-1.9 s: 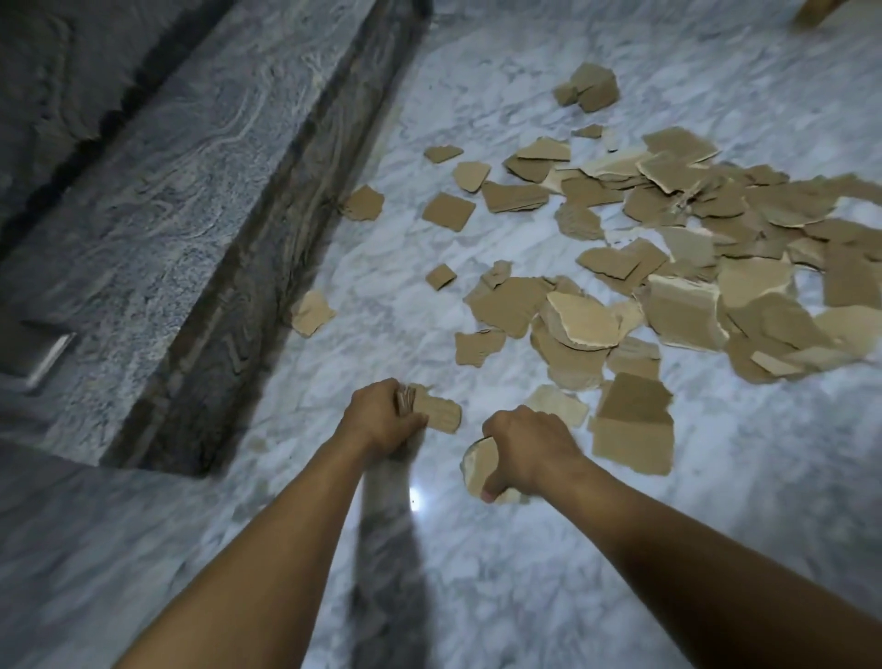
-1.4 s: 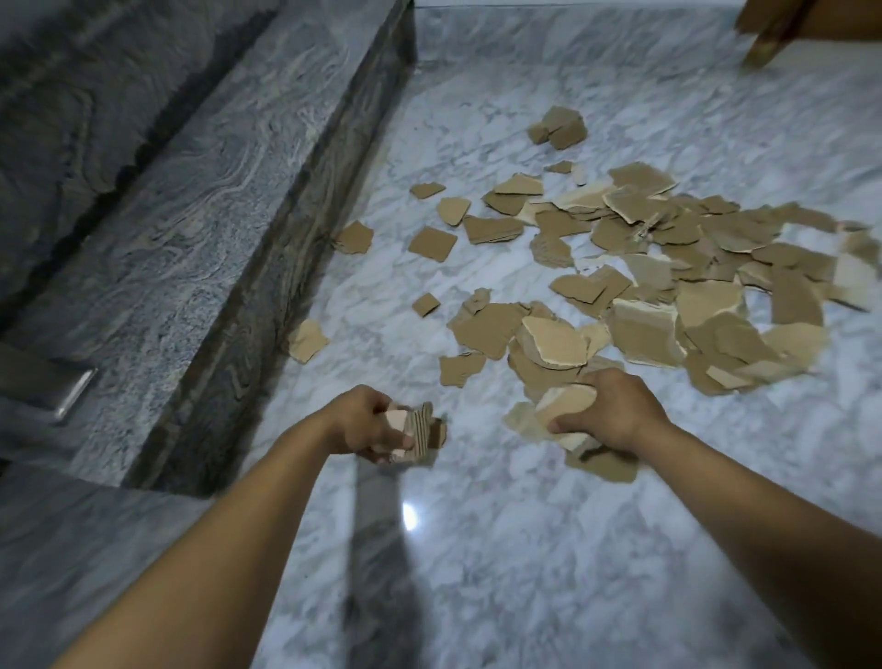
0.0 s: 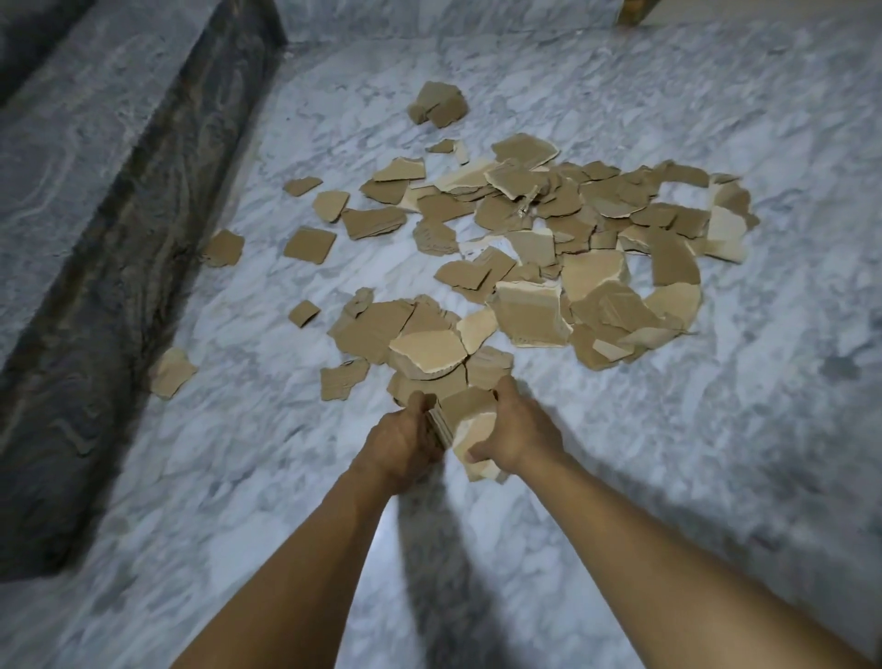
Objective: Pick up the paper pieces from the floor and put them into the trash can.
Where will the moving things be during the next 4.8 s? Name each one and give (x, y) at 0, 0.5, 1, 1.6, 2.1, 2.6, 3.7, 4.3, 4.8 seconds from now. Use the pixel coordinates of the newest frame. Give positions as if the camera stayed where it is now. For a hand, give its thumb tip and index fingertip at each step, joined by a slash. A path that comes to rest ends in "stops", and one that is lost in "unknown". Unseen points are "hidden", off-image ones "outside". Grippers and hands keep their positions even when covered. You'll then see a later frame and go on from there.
bunch of brown cardboard scraps: (436, 421) (355, 386) (374, 375) (312, 400) (203, 375) (217, 353) (371, 315) (309, 344) (284, 364)
bunch of pale cardboard pieces: (475, 439) (493, 411) (476, 436) (393, 398) (360, 395) (359, 407) (389, 399) (398, 416) (391, 383)
left hand: (432, 447)/(428, 400) (349, 411)/(345, 416) (368, 399)/(361, 376) (312, 429)/(307, 420) (216, 392)/(212, 365) (240, 376)/(214, 349) (377, 332)/(366, 309) (313, 355)/(288, 335) (293, 373)/(270, 350)
right hand: (467, 457)/(499, 395) (468, 415)/(501, 384) (477, 461)/(489, 401) (391, 423)/(418, 382) (370, 411)/(390, 360) (368, 426)/(384, 374) (398, 421)/(401, 371) (402, 437)/(413, 388) (412, 385)/(380, 354)

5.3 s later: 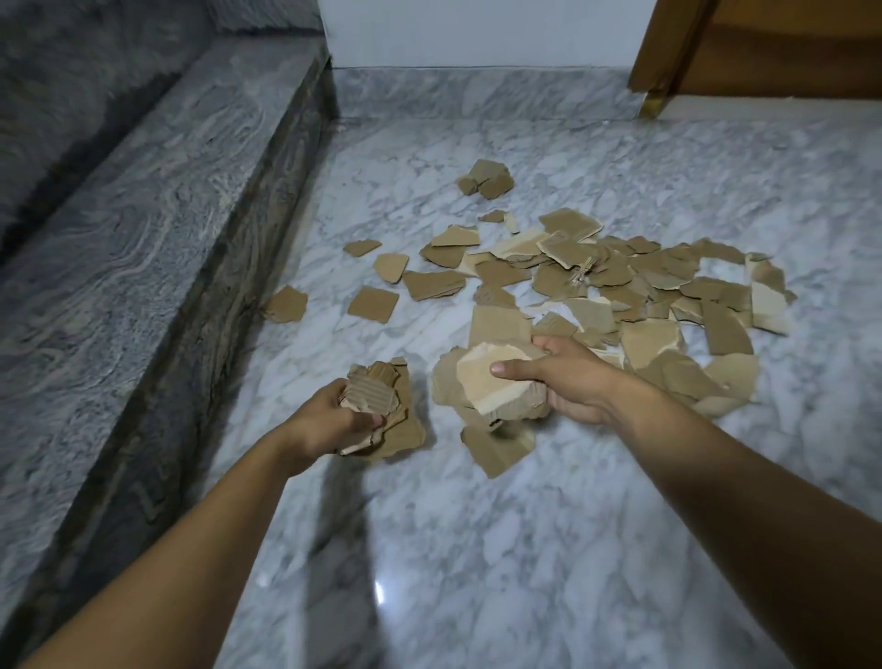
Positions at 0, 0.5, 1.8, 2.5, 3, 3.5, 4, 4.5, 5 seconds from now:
bunch of brown cardboard scraps: (382, 410) (427, 433) (510, 401) (491, 416) (549, 394) outside hidden hidden hidden
bunch of pale cardboard pieces: (496, 379) (578, 442) (568, 504) (562, 504) (675, 419) outside hidden hidden hidden
left hand: (382, 420)/(379, 397) (422, 433)/(418, 427) (495, 390)/(498, 360) (492, 433)/(474, 392) (549, 398)/(547, 362) outside unknown
right hand: (493, 373)/(493, 355) (569, 447)/(570, 429) (560, 526)/(571, 478) (560, 524)/(565, 469) (655, 418)/(662, 400) outside unknown

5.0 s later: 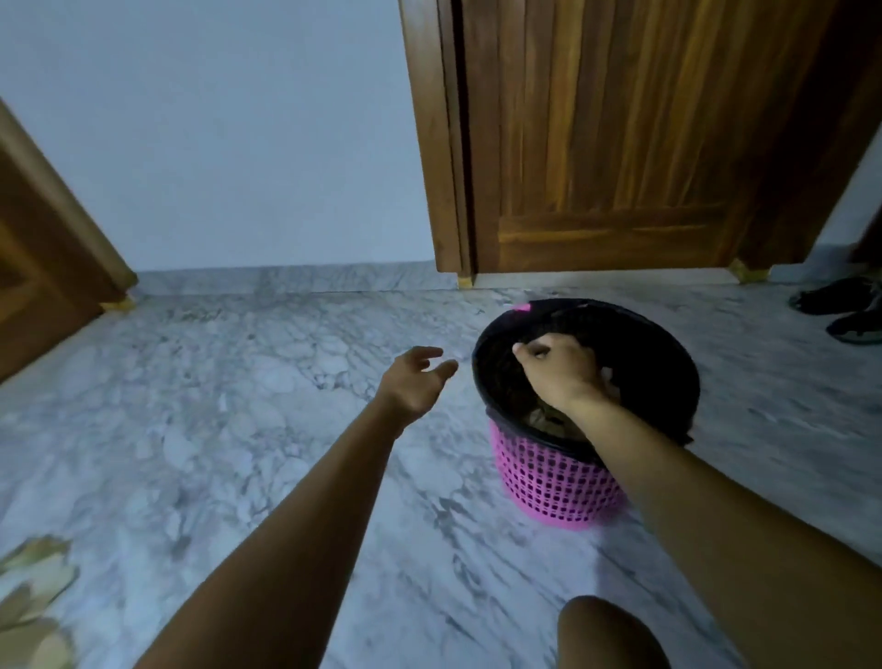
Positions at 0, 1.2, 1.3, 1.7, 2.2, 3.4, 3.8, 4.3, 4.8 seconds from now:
left hand: (457, 358)/(444, 351) outside outside unknown
right hand: (517, 343)/(524, 362) outside outside outside outside outside outside outside outside

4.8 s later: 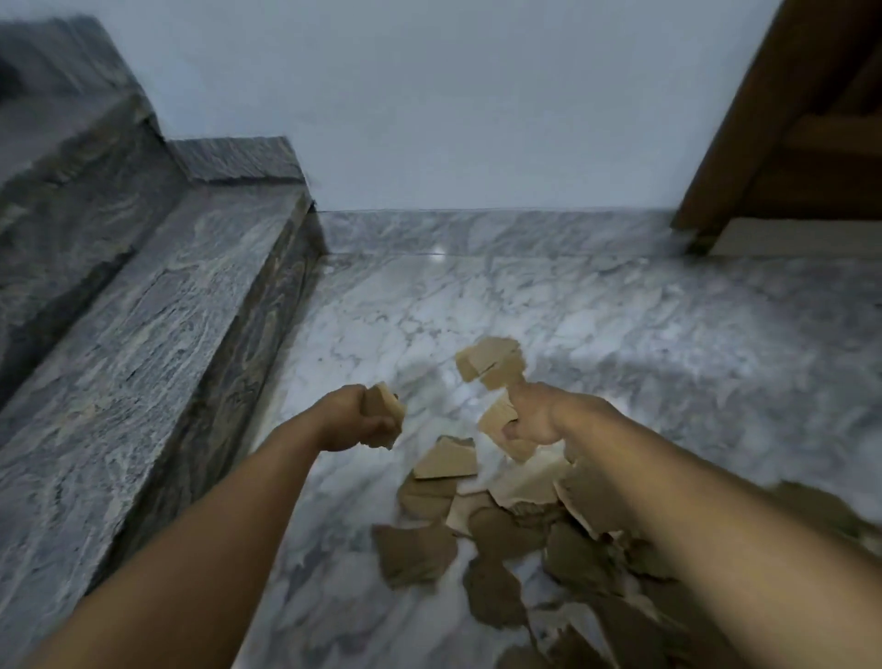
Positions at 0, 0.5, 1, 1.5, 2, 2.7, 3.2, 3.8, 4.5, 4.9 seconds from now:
bunch of small cardboard scraps: (384, 410) (511, 361) (509, 358) (501, 356) (449, 440) (458, 449) (424, 460) (428, 539) (442, 463) (433, 459)
bunch of tan cardboard pieces: (506, 425) (579, 438) (587, 434) (584, 435) (557, 403) (502, 433) (509, 423) (495, 518) (487, 443) (490, 447)
left hand: (394, 424)/(378, 416) (509, 366)/(502, 357) (511, 381)/(485, 363) (503, 373)/(480, 350) (434, 460)/(422, 448) (452, 480)/(441, 425) (416, 485)/(413, 465) (418, 584)/(408, 520) (441, 499)/(423, 454) (439, 490)/(416, 457)
right hand: (498, 424)/(513, 377) (579, 436)/(622, 406) (574, 449)/(610, 436) (579, 449)/(606, 434) (557, 404)/(597, 373) (492, 447)/(519, 398) (506, 436)/(514, 383) (495, 523)/(475, 472) (484, 469)/(492, 404) (478, 467)/(495, 418)

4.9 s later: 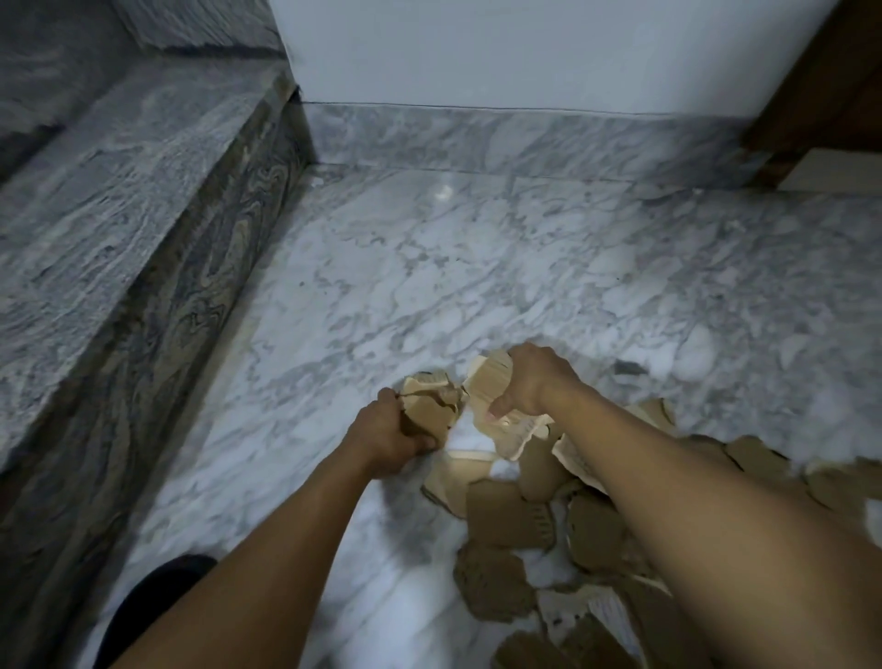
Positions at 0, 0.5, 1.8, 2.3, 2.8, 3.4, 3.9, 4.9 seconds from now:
bunch of small cardboard scraps: (429, 407) (465, 464) (495, 422) (457, 436) (507, 415) (510, 409) (484, 403) (524, 487)
bunch of tan cardboard pieces: (498, 397) (567, 381) (638, 409) (661, 420) (600, 441) (592, 441) (630, 431) (659, 537)
left hand: (434, 444)/(409, 405) (439, 511)/(448, 467) (463, 434)/(466, 405) (422, 450)/(436, 425) (480, 442)/(481, 407) (478, 436)/(474, 412) (477, 449)/(463, 391) (500, 537)/(506, 486)
right hand: (483, 419)/(506, 364) (556, 404)/(577, 359) (623, 422)/(629, 400) (647, 440)/(659, 419) (605, 469)/(611, 433) (603, 460)/(612, 407) (616, 444)/(624, 409) (660, 580)/(657, 493)

